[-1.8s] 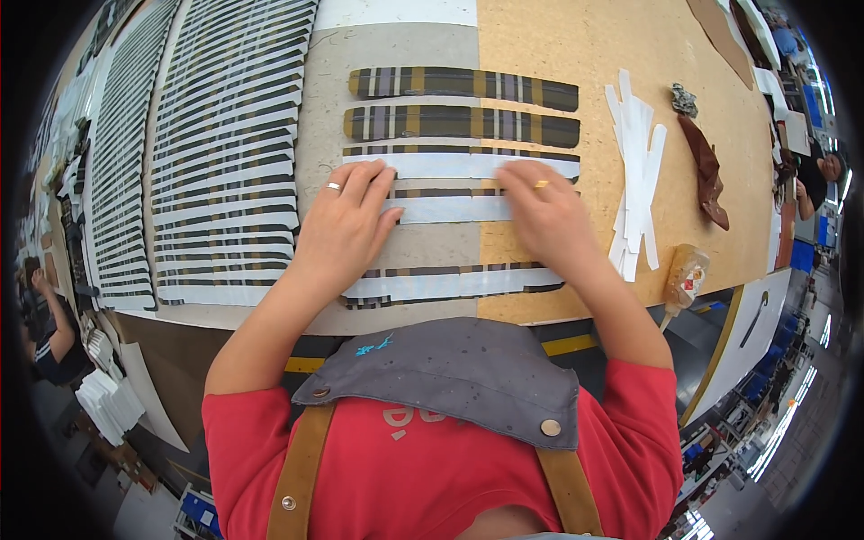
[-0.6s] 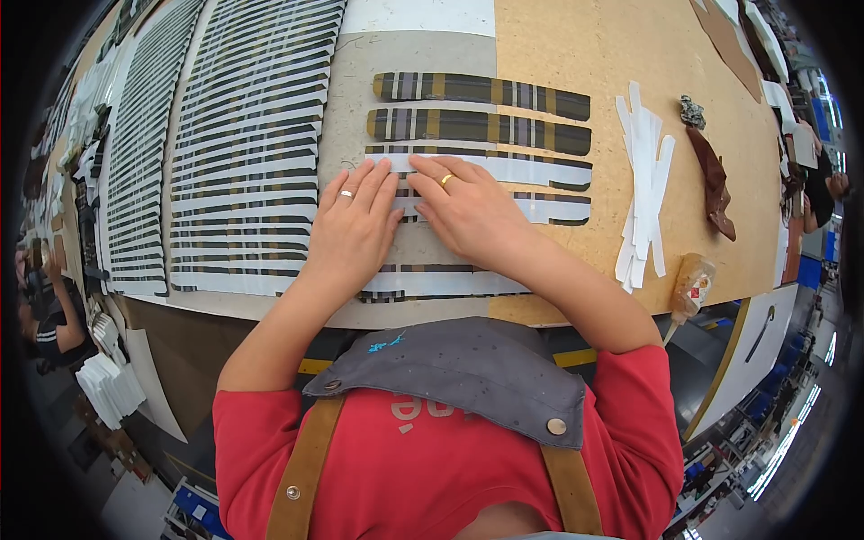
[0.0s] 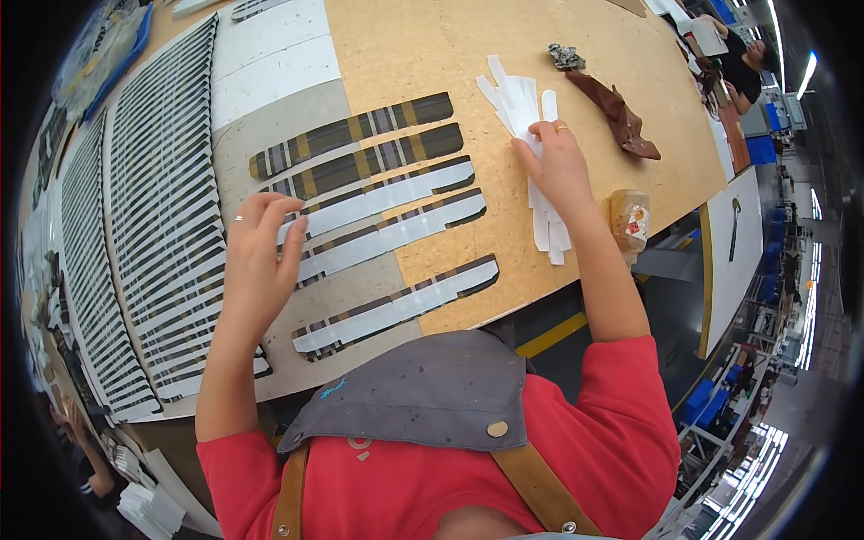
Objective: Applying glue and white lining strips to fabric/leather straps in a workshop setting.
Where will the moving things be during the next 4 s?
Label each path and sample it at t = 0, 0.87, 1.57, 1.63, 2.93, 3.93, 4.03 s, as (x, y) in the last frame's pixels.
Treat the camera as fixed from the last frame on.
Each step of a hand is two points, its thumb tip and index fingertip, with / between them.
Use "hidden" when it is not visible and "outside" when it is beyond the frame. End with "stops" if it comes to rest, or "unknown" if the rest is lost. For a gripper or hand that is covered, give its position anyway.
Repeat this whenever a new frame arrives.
white lining strip: (529, 135) (536, 116) (336, 178) (336, 179) (339, 178) (356, 172) (360, 171)
left hand: (298, 223)/(295, 209) (343, 217)/(341, 200) (288, 186)/(282, 181) (287, 190)/(279, 184) (293, 194)/(285, 190) (346, 225)/(340, 189) unknown
right hand: (520, 143)/(533, 131) (544, 120)/(540, 119) (379, 155)/(399, 156) (377, 157)/(398, 157) (381, 162)/(391, 155) (446, 139)/(451, 128) (445, 140)/(450, 129)

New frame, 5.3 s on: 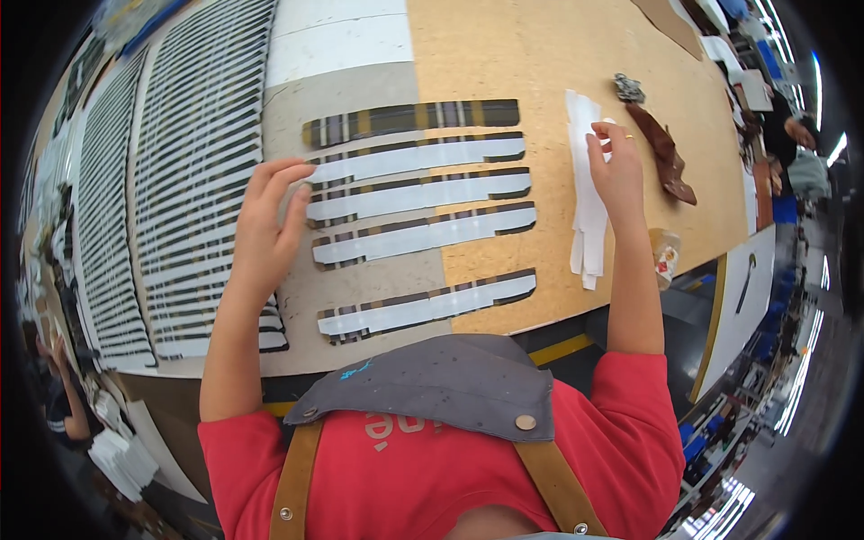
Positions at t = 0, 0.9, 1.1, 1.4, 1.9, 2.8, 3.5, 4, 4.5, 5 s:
white lining strip: (594, 169) (398, 127) (391, 121) (398, 124) (399, 124) (408, 123) stops
left hand: (305, 190)/(312, 170) (357, 119)/(360, 117) (329, 119)/(326, 114) (335, 126)/(329, 122) (339, 127)/(331, 122) (398, 165)/(399, 136) (395, 167)/(397, 136) (396, 166)/(398, 135) (401, 173)/(395, 135) (330, 119)/(331, 95)
right hand: (587, 139)/(591, 132) (455, 134)/(451, 116) (439, 112)/(448, 114) (436, 115)/(448, 117) (439, 117)/(448, 117) (452, 116)/(463, 108) (513, 110)/(518, 105) (459, 142)/(445, 130) (524, 139)/(512, 122) (488, 110)/(483, 91)

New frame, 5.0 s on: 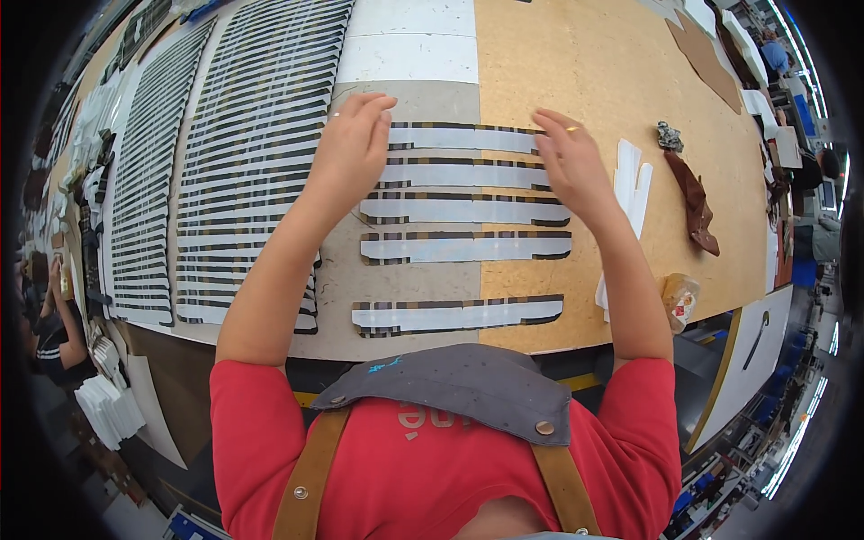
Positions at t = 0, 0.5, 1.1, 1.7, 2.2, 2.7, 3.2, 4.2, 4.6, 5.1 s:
plaid strap with white lining: (466, 247) (466, 247) (466, 247) (466, 247) (466, 247) (466, 247) (473, 247) (463, 225) (462, 225) (469, 218)
left hand: (393, 124)/(396, 102) (412, 177)/(393, 128) (435, 133)/(422, 83) (416, 161)/(403, 122) (439, 225)/(430, 174) (407, 218)/(406, 190) (388, 248)/(391, 231) (364, 213)/(361, 194) (363, 212)/(371, 187) (364, 210)/(368, 193)
right hand: (539, 140)/(536, 122) (507, 173)/(502, 133) (519, 109)/(512, 69) (535, 147)/(531, 118) (465, 217)/(460, 173) (564, 225)/(571, 202) (562, 241)/(564, 236) (558, 221)/(565, 221) (556, 220)/(561, 203) (568, 211)/(575, 206)

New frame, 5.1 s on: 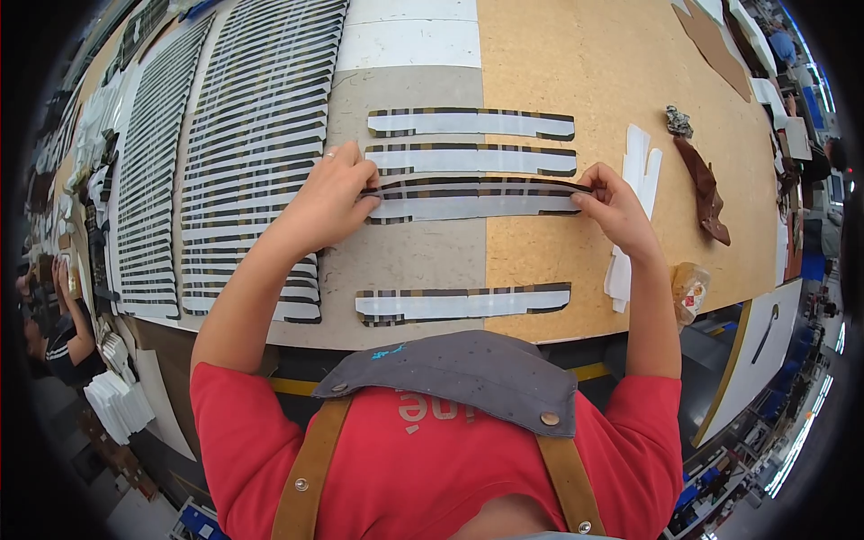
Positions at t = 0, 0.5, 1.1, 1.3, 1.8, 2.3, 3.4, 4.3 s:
plaid fabric strap: (471, 158) (471, 158) (471, 158) (471, 158) (471, 158) (471, 158) (476, 141) (472, 142)
plaid strap with white lining: (475, 185) (471, 17) outside stops
plaid strap with white lining: (473, 205) (469, 36) outside outside outside outside stops
white lining strip: (471, 161) (471, 161) (471, 161) (471, 161) (471, 161) (471, 161) (476, 143) (471, 144)
left hand: (367, 200)/(371, 182) (370, 24)/(366, 19) outside outside outside (381, 47)/(377, 44) (371, 143)/(366, 132) (373, 137)/(368, 120)
right hand: (574, 197)/(582, 193) (562, 42)/(562, 48) outside outside outside (569, 56)/(578, 63) (570, 144)/(572, 142) (567, 145)/(571, 138)

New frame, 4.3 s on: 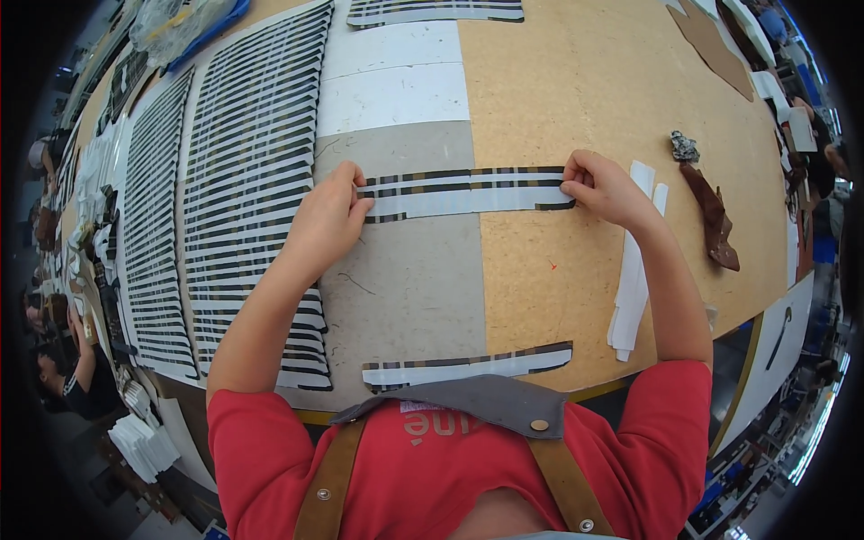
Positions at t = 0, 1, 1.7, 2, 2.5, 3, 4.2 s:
plaid fabric strap: (466, 178) (470, 179) (438, 24) stops
plaid fabric strap: (467, 200) (472, 202) (439, 42) (438, 30) stops
plaid strap with white lining: (468, 369) (468, 369) (468, 369) (468, 369) (468, 369) (468, 369) (465, 352)
white lining strip: (467, 202) (473, 205) (439, 44) (438, 32) (441, 35) (441, 32) hidden
white lining strip: (466, 181) (470, 181) (438, 27) (438, 20) (440, 23) (441, 20) hidden
left hand: (365, 201)/(358, 184) (366, 205)/(378, 182) (348, 42)/(344, 35) (349, 30)/(338, 18) (355, 32)/(344, 28) (340, 30)/(333, 21) (413, 357)/(409, 344)
right hand: (569, 188)/(573, 180) (572, 189)/(578, 183) (536, 33)/(535, 36) (517, 22)/(522, 23) (520, 23)/(526, 22) (539, 20)/(544, 22) (518, 355)/(520, 330)

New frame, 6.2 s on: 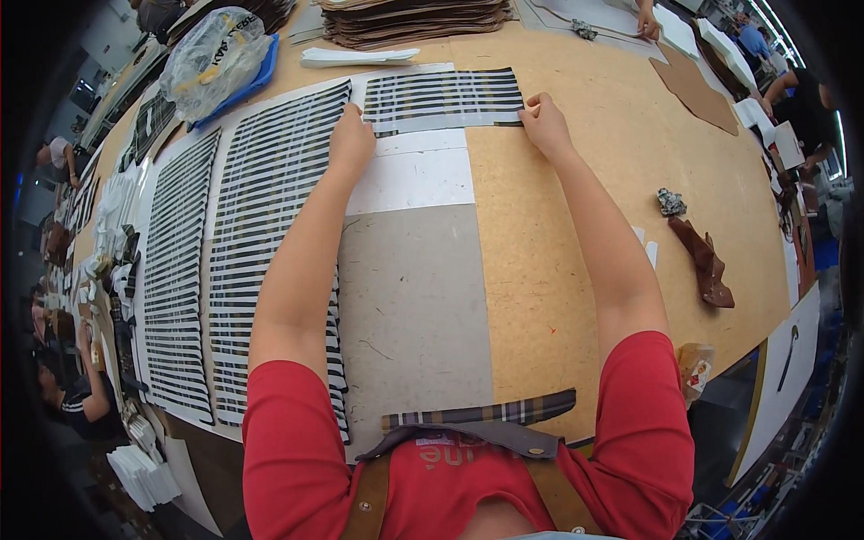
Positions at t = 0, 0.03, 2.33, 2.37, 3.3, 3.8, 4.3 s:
left hand: (367, 123)/(357, 113) (367, 123)/(357, 113) (147, 389)/(138, 388) (146, 388)/(137, 387) (141, 380)/(128, 378) (137, 379)/(128, 373) (121, 376)/(120, 374)
right hand: (519, 112)/(529, 104) (520, 113)/(530, 105) (518, 260)/(506, 245) (519, 260)/(507, 245) (533, 266)/(521, 250) stops

